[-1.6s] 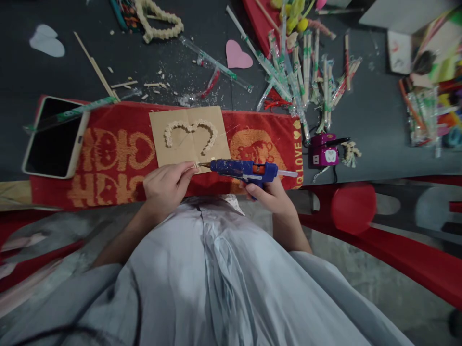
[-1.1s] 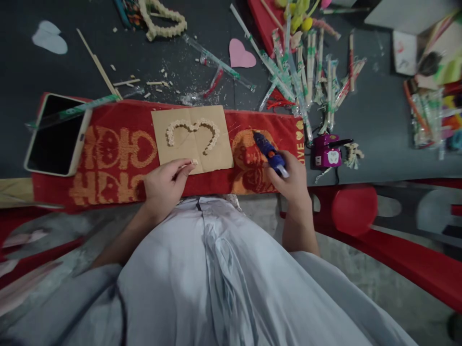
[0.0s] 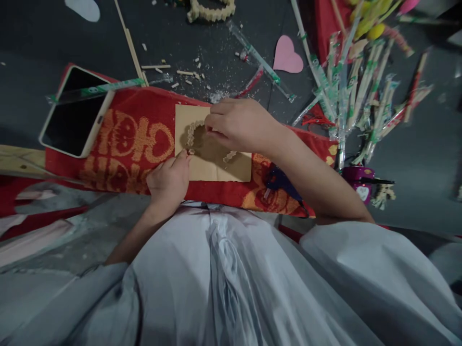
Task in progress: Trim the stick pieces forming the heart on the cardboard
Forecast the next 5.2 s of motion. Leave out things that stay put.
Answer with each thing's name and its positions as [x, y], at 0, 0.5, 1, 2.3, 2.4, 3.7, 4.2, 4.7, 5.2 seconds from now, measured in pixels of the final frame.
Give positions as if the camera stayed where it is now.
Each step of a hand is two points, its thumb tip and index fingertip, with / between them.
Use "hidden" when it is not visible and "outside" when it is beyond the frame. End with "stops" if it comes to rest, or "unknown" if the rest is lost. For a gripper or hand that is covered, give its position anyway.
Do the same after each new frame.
right hand: [205, 134]/[211, 138] [199, 137]/[208, 137] [182, 124]/[194, 132] [184, 139]/[191, 141] stops

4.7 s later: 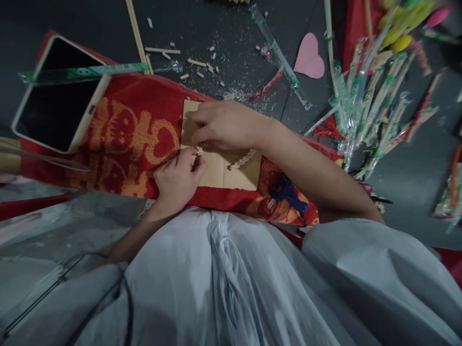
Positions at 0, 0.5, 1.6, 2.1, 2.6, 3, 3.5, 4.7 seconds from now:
left hand: [198, 158]/[193, 154] [198, 158]/[194, 154] [185, 157]/[181, 147] [185, 126]/[191, 119] [182, 123]/[187, 118] [183, 124]/[188, 120] [187, 134]/[199, 122] [187, 132]/[197, 122]
right hand: [196, 145]/[197, 144] [195, 144]/[198, 144] [232, 137]/[231, 136] [195, 160]/[207, 160] [196, 153]/[205, 155] [197, 153]/[203, 155] [266, 163]/[264, 152] [250, 156]/[252, 145]

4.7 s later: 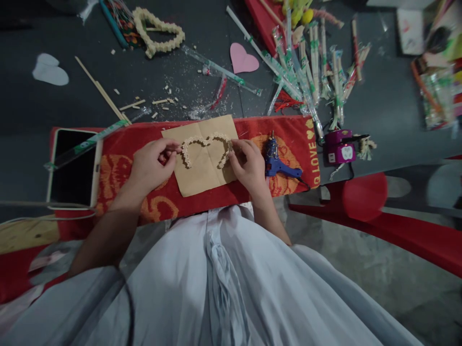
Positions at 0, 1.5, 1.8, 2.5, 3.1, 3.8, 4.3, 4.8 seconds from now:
left hand: [174, 156]/[179, 145] [183, 159]/[192, 153] stops
right hand: [231, 153]/[229, 143] [184, 165]/[194, 161] [185, 164]/[195, 162] [189, 167]/[196, 169] [191, 166]/[197, 168] stops

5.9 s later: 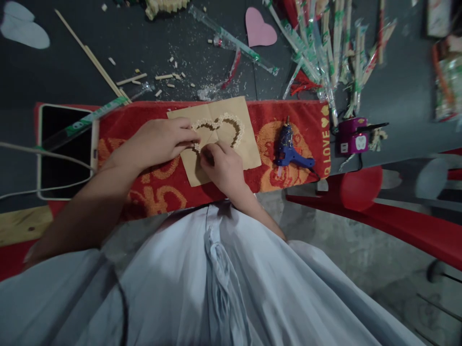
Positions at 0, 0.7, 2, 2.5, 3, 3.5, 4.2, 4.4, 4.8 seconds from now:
left hand: [191, 144]/[201, 143] [195, 149]/[200, 145] [195, 148]/[203, 145] [174, 141]/[178, 138] [191, 162]/[184, 133] [200, 157]/[191, 123] stops
right hand: [203, 154]/[203, 153] [202, 154]/[203, 152] [199, 157]/[204, 152] [230, 171]/[233, 175] [243, 157]/[242, 148] [233, 153]/[236, 109] [233, 153]/[236, 114] stops

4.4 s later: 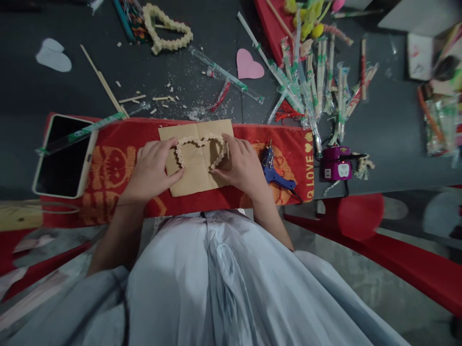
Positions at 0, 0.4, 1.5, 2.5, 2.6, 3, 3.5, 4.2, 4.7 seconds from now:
right hand: [214, 170]/[220, 136] [215, 170]/[220, 136] [213, 168]/[221, 135] [214, 167]/[224, 135] [213, 167]/[224, 135] [205, 164]/[222, 134] [209, 168]/[221, 136] stops

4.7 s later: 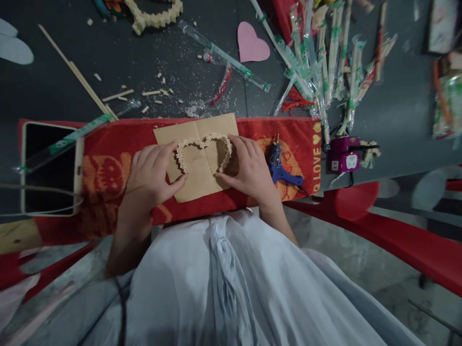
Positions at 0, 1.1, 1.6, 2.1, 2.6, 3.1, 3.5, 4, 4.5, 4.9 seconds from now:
left hand: [181, 176]/[178, 144] [182, 174]/[179, 144] [185, 175]/[180, 144] [168, 173]/[178, 149] [158, 163]/[169, 152] [168, 166]/[175, 157] [165, 168]/[172, 159] [167, 175]/[172, 167] [179, 190]/[181, 182] [191, 195]/[193, 187]
right hand: [215, 176]/[225, 137] [215, 177]/[226, 139] [219, 176]/[226, 139] [240, 173]/[236, 176] [204, 186]/[210, 186] [192, 181]/[199, 176] [185, 175]/[194, 168] [195, 193]/[204, 192] [217, 202]/[224, 201] [228, 197]/[235, 197]

